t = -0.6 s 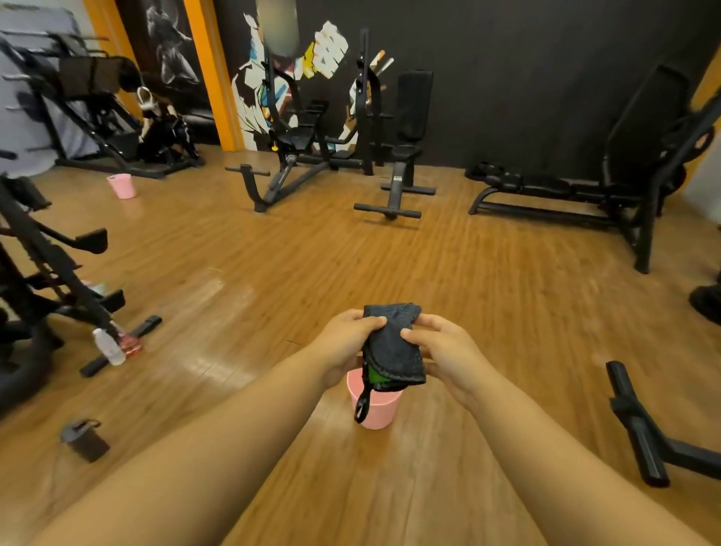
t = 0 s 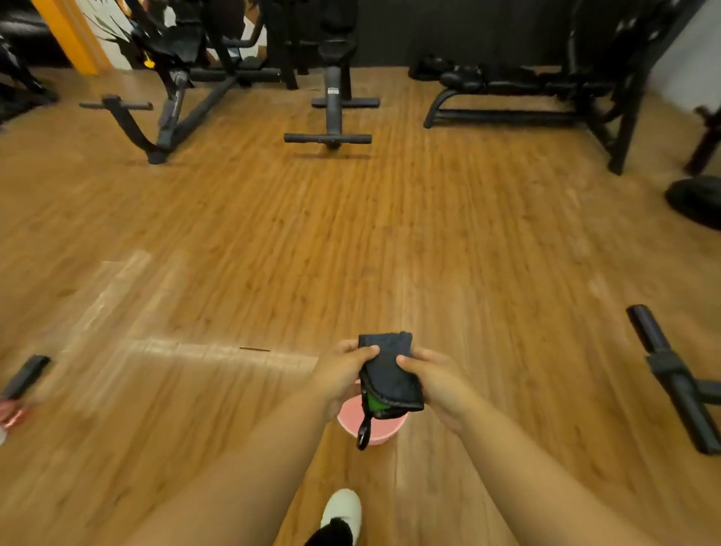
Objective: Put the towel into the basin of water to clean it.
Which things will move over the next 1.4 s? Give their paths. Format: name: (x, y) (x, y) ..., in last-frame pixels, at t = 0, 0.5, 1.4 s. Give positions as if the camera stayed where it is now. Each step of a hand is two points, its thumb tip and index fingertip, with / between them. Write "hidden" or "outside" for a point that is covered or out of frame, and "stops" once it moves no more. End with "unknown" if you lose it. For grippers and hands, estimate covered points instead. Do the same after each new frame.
folded dark gray towel with green lining: (389, 375) (365, 397) (374, 429)
left hand: (377, 346)/(383, 345) (354, 390)/(350, 379) (369, 431)/(370, 416)
right hand: (395, 358)/(385, 351) (374, 396)/(377, 385) (376, 442)/(373, 431)

